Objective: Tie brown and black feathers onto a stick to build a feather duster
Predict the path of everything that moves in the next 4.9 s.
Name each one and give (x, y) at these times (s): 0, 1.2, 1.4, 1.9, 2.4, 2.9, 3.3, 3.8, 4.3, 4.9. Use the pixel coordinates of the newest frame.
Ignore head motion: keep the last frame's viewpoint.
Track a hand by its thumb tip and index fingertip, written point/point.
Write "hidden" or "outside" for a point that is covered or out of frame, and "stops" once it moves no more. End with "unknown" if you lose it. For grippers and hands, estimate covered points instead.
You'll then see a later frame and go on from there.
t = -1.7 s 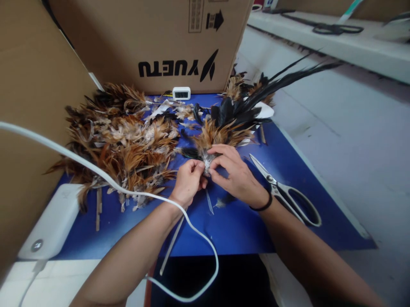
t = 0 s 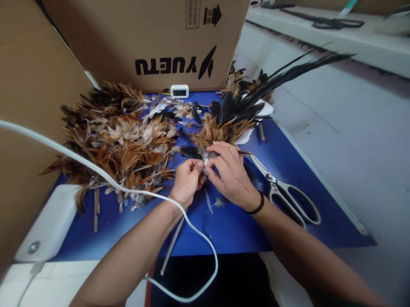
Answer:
brown and black feather duster on a stick: (215, 136) (211, 136) (210, 135) (207, 137) (194, 122) (218, 67) outside (317, 45) (225, 115) (207, 138)
white charging cable: (122, 189) (122, 189) (122, 189) (122, 189) (122, 189) (122, 189) (101, 196) (24, 178) outside (74, 161)
left hand: (207, 160)/(204, 167) (206, 160)/(202, 164) (204, 160)/(200, 162) (202, 157)/(198, 160) (194, 150)/(191, 153) (186, 153)/(184, 150) (165, 241)/(194, 210) unknown
right hand: (209, 167)/(207, 168) (223, 159)/(221, 161) (221, 159)/(219, 161) (227, 172)/(225, 170) (185, 197)/(189, 200) (197, 152)/(200, 153) (242, 117)/(249, 123) (271, 179)/(269, 176) (237, 208)/(235, 203) (227, 217)/(227, 215)

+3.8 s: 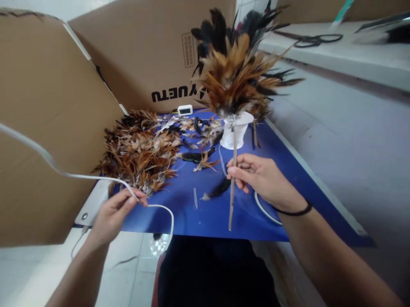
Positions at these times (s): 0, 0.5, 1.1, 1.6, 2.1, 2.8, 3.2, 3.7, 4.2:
brown and black feather duster on a stick: (234, 89) (200, 128) (194, 144) (184, 147) (177, 140) (168, 134) (175, 139) (183, 136) (187, 138)
white charging cable: (89, 169) (59, 160) (111, 162) (112, 155) stops
small brown feather: (206, 162) (206, 162) (206, 162) (206, 162) (206, 162) (197, 167) (188, 157) (179, 149) (182, 147)
right hand: (227, 169)/(230, 168) (212, 193)/(213, 191) (207, 203)/(209, 202) (195, 208)/(199, 211) (199, 190)/(199, 195) (199, 167)/(197, 166) (194, 156)/(191, 158) (183, 151)/(180, 154) (194, 145)/(187, 150)

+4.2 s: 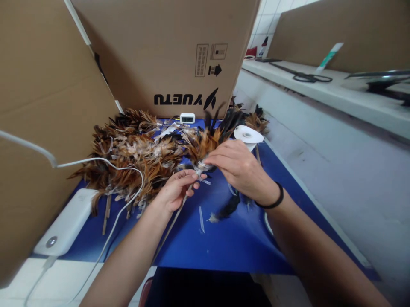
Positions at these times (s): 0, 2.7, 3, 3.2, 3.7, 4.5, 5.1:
brown and black feather duster on a stick: (204, 151) (201, 157) (203, 158) (204, 157) (206, 158) (211, 160) (215, 161)
small brown feather: hidden (118, 198) (197, 186) (228, 174) (230, 177) (212, 173) (213, 175)
right hand: (216, 161)/(204, 164) (125, 201)/(126, 206) (200, 183)/(186, 180) (235, 184)/(226, 168) (223, 183)/(231, 177) (206, 177)/(210, 178) (210, 181)/(211, 181)

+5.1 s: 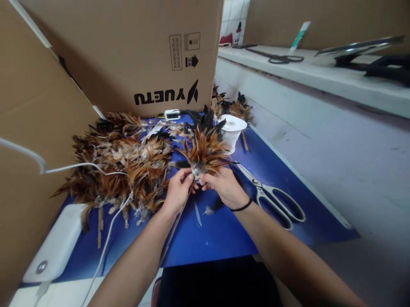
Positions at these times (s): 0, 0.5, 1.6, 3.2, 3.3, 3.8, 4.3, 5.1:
brown and black feather duster on a stick: (202, 155) (203, 156) (199, 155) (196, 157) (194, 160) (202, 158) stops
small brown feather: hidden hidden hidden (121, 180) (142, 170) (196, 167) (195, 169) (192, 168)
left hand: (195, 174)/(196, 171) (200, 178)/(198, 173) (199, 178)/(195, 171) (187, 173)/(189, 169) (194, 177)/(193, 171) (205, 180)/(200, 177) (205, 181)/(201, 179) (202, 179)/(203, 181)
right hand: (200, 176)/(201, 175) (198, 178)/(198, 177) (197, 174)/(201, 176) (125, 177)/(125, 180) (148, 167)/(143, 170) (198, 173)/(201, 176) (196, 177)/(197, 178) (195, 173)/(195, 173)

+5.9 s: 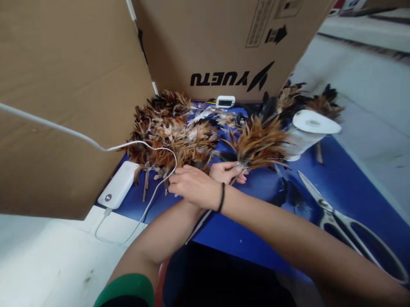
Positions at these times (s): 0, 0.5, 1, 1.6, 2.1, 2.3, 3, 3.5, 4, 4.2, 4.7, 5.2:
brown and black feather duster on a stick: (252, 149) (255, 149) (247, 141) (250, 140) (255, 145) (258, 146) (262, 149) (260, 149) (260, 150) stops
small brown feather: hidden (153, 184) (229, 188) (264, 149) (256, 158) (255, 159) (258, 161) (254, 163) (256, 164) hidden hidden hidden
left hand: (242, 166)/(248, 173) (248, 167)/(247, 171) (241, 162)/(241, 164) (239, 161)/(240, 160) (245, 165)/(244, 164) (248, 166)/(245, 166) (254, 168)/(248, 169) (250, 164)/(246, 169) (250, 166)/(246, 175) (251, 170)/(245, 177) stops

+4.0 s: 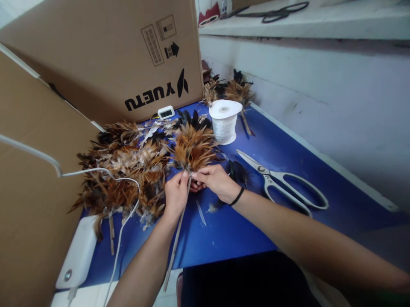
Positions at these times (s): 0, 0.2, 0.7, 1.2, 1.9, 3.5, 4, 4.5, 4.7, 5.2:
brown and black feather duster on a stick: (192, 154) (192, 154) (191, 153) (191, 154) (187, 155) (137, 144) (138, 143) (152, 145) (162, 148) (169, 149)
small dark feather with white base: hidden hidden hidden hidden hidden hidden (160, 207) (179, 192) (186, 194) (188, 187)
left hand: (190, 172)/(194, 179) (194, 175)/(194, 181) (192, 175)/(192, 183) (195, 175)/(193, 183) (193, 175)/(190, 185) (141, 167)/(146, 173) (141, 167)/(145, 173) (153, 166)/(156, 171) (163, 167)/(165, 172) (168, 169)/(172, 173)
right hand: (187, 174)/(196, 182) (188, 173)/(195, 182) (193, 173)/(197, 185) (195, 172)/(199, 185) (195, 175)/(195, 185) (178, 203)/(173, 206) (157, 212)/(158, 212) (186, 182)/(184, 183) (191, 192)/(184, 190) (189, 187)/(191, 190)

